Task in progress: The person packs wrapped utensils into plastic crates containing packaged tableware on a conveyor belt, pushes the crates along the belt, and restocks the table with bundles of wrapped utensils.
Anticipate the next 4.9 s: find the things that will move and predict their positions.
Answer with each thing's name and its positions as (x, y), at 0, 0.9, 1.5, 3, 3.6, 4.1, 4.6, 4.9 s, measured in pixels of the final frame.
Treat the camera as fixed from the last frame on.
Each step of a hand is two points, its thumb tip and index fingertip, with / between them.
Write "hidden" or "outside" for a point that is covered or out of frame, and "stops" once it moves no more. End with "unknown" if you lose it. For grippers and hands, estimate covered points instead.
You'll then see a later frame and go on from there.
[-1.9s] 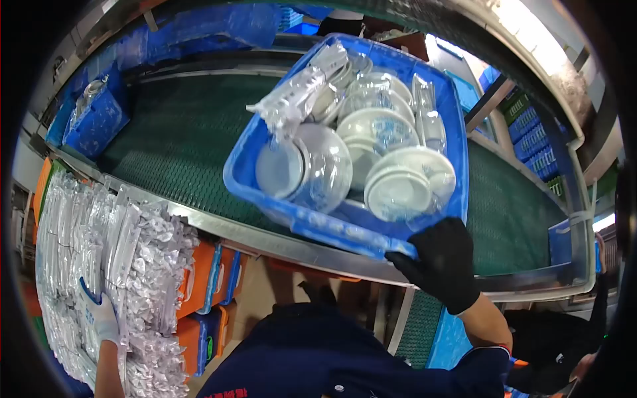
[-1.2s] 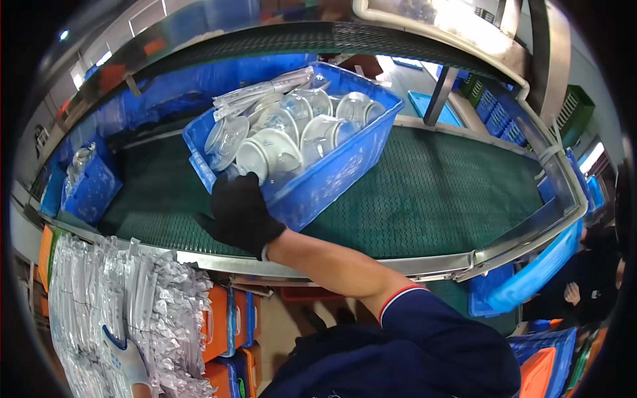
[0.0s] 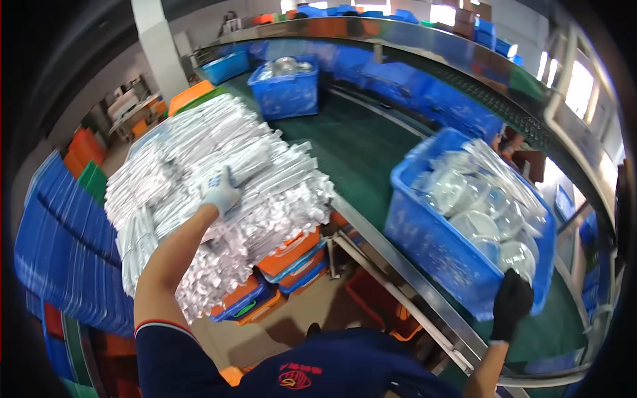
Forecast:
dark blue crate of tableware: (473, 224) (423, 263) (423, 263) hidden hidden hidden hidden hidden
dark blue crate of tableware: (286, 88) (286, 88) (286, 88) (435, 175) (494, 240) (447, 288) stops
bundle of wrapped utensils: (237, 169) (295, 156) (411, 255) (521, 212) (521, 212) (521, 212) hidden hidden
bundle of wrapped utensils: hidden (116, 254) (126, 251) (143, 251) (141, 248) (128, 251) (135, 228) (219, 222)
left hand: (238, 188)/(226, 166) (310, 167)/(295, 142) (130, 237)/(118, 240) (133, 238)/(120, 235) (129, 238)/(127, 240) (127, 238)/(127, 240) (124, 207)/(135, 200) (142, 229)/(124, 226)
right hand: (513, 271)/(510, 282) (294, 209)/(295, 193) (412, 264)/(397, 270) (427, 205)/(436, 200) (536, 322)/(546, 304) (403, 268)/(404, 240) (174, 239)/(168, 236) (220, 233)/(217, 240)

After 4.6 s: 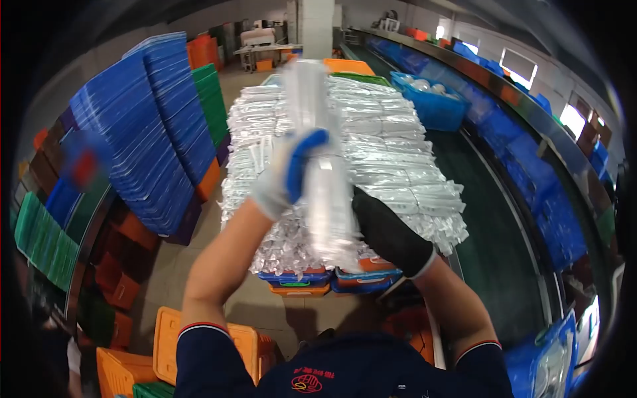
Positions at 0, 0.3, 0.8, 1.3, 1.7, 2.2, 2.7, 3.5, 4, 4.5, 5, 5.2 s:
turquoise crate of tableware with green handle: (430, 100) (430, 100) (430, 100) (430, 100) (430, 100) (430, 100) (498, 207) (530, 286) (547, 355) (537, 372) stops
bundle of wrapped utensils: (318, 164) (396, 210) (434, 228) (469, 244) (511, 249) (553, 196) hidden hidden hidden hidden hidden hidden
bundle of wrapped utensils: (279, 175) (279, 175) (267, 183) (274, 169) (351, 151) (409, 180) (413, 179) (414, 181) (411, 178) (413, 175) (413, 180) (408, 177)
left hand: (316, 132)/(324, 133) (297, 163)/(267, 144) (286, 184)/(263, 154) (266, 189)/(255, 157) (341, 176)/(336, 132) (403, 203)/(397, 166) (403, 202)/(399, 167) (399, 198)/(397, 163) (388, 194)/(392, 161) (389, 192)/(393, 158) (407, 200)/(403, 161) (407, 199)/(401, 162)
right hand: (357, 206)/(340, 194) (395, 227)/(378, 228) (409, 233)/(391, 229) (444, 274)/(437, 265) (494, 271)/(487, 269) (518, 211)/(511, 206) (545, 233)/(544, 230) (556, 324)/(556, 325) (534, 397)/(533, 397) (520, 384)/(536, 378) (459, 327)/(473, 319) (460, 322)/(470, 317)

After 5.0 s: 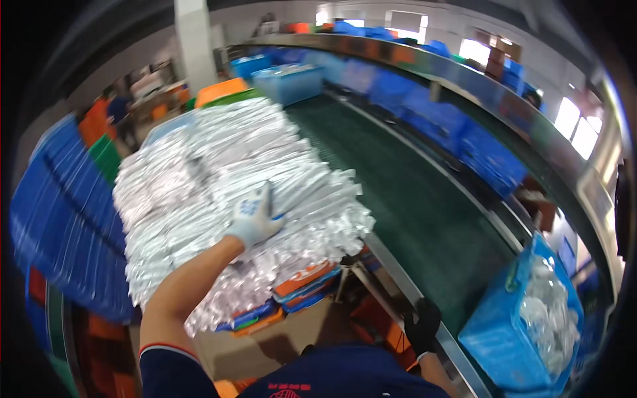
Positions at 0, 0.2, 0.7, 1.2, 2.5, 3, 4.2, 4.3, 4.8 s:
bundle of wrapped utensils: (284, 196) (268, 197) (282, 194) (214, 287) (466, 291) (467, 288) (467, 282) stops
left hand: (282, 220)/(265, 181) (281, 220)/(264, 182) (282, 217)/(270, 177) (338, 247)/(327, 191) (319, 241)/(312, 206) (323, 241)/(312, 199) (321, 241)/(310, 201) stops
right hand: (411, 313)/(421, 300) (411, 306)/(420, 297) (410, 292)/(418, 291) (377, 282)/(382, 263) (434, 308)/(437, 306) (433, 306)/(435, 304) stops

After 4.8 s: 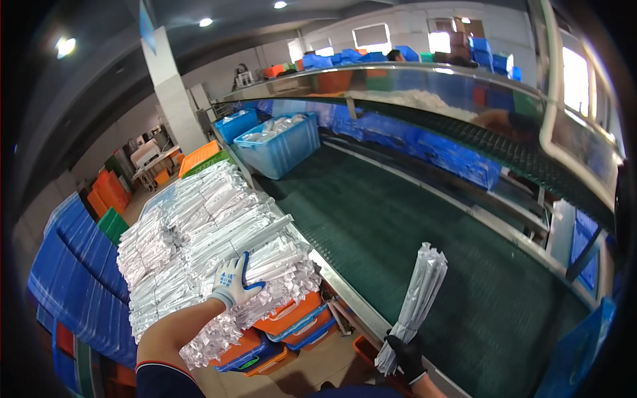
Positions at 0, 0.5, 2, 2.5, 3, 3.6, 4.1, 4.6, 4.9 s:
pale blue crate of tableware: (279, 144) (279, 144) (279, 144) (324, 175) (325, 178) (347, 198) (409, 231) (495, 296) (498, 306)
bundle of wrapped utensils: (413, 308) (408, 312) (307, 150) (301, 160) stops
right hand: (389, 339)/(395, 331) (390, 337)/(396, 331) (329, 153)/(332, 163) (295, 189)/(298, 182) (294, 183)/(295, 181) (357, 220)/(353, 203) (363, 256)/(361, 235) (531, 355)/(533, 346) (559, 361)/(567, 350)

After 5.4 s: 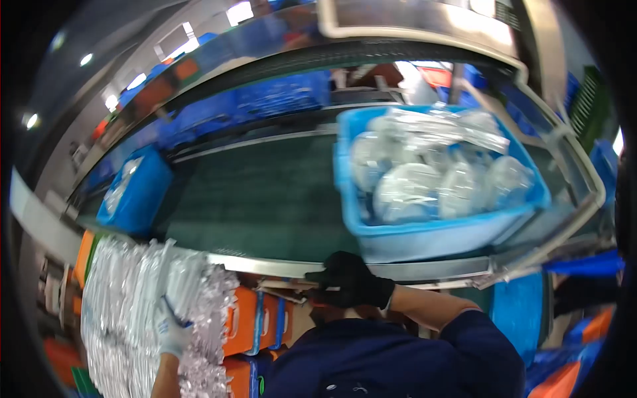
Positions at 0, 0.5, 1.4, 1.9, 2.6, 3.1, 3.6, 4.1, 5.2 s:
bright blue crate of tableware: (134, 191) (134, 191) (134, 191) (134, 191) (134, 191) (280, 179) (310, 164) (312, 153) (288, 161)
bundle of wrapped utensils: (182, 289) (174, 293) (264, 222) (333, 247) (235, 142) (315, 133) stops
left hand: (184, 322)/(160, 295) (184, 327)/(157, 301) (227, 262)/(197, 231) (167, 306)/(145, 302) (167, 305)/(143, 302) (167, 307)/(144, 302) (253, 218)/(225, 187) (238, 148)/(228, 132) (231, 226)/(228, 210)
right hand: (324, 289)/(315, 273) (340, 268)/(341, 248) (266, 268)/(262, 255) (335, 262)/(332, 260) (238, 147)/(242, 147) (343, 139)/(353, 148) (374, 131)/(378, 149) (348, 152)/(351, 167) (266, 235)/(274, 229)

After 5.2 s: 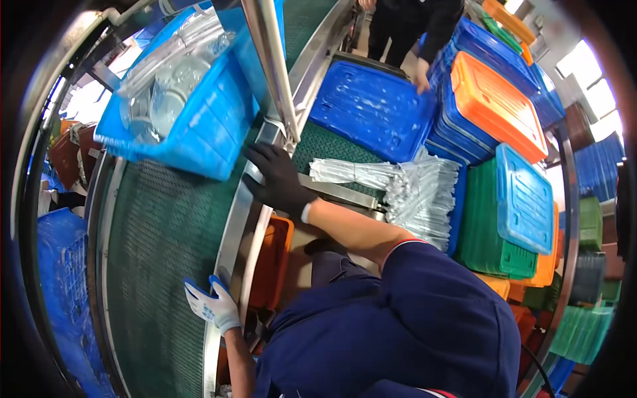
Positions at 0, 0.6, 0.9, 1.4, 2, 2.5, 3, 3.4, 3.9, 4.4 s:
bundle of wrapped utensils: (350, 173) (350, 173) (350, 173) (350, 175) (330, 165) (350, 154) (237, 224) (177, 360) outside outside
bundle of wrapped utensils: (401, 189) (401, 189) (395, 194) (394, 204) (404, 197) (381, 202) (311, 210) (212, 213) outside outside
left hand: (210, 280)/(184, 281) (213, 345)/(191, 347) (327, 271)/(319, 251) (346, 184)/(349, 161) (331, 181)/(329, 171) (360, 175)/(356, 166) (286, 236)/(271, 213) (208, 376)/(172, 361) outside outside
right hand: (249, 181)/(248, 156) (425, 219)/(429, 219) (420, 177)/(415, 168) (410, 163)/(396, 157) (416, 166)/(409, 161) (393, 166)/(386, 151) (293, 224)/(282, 208) (214, 359)/(179, 332) outside outside

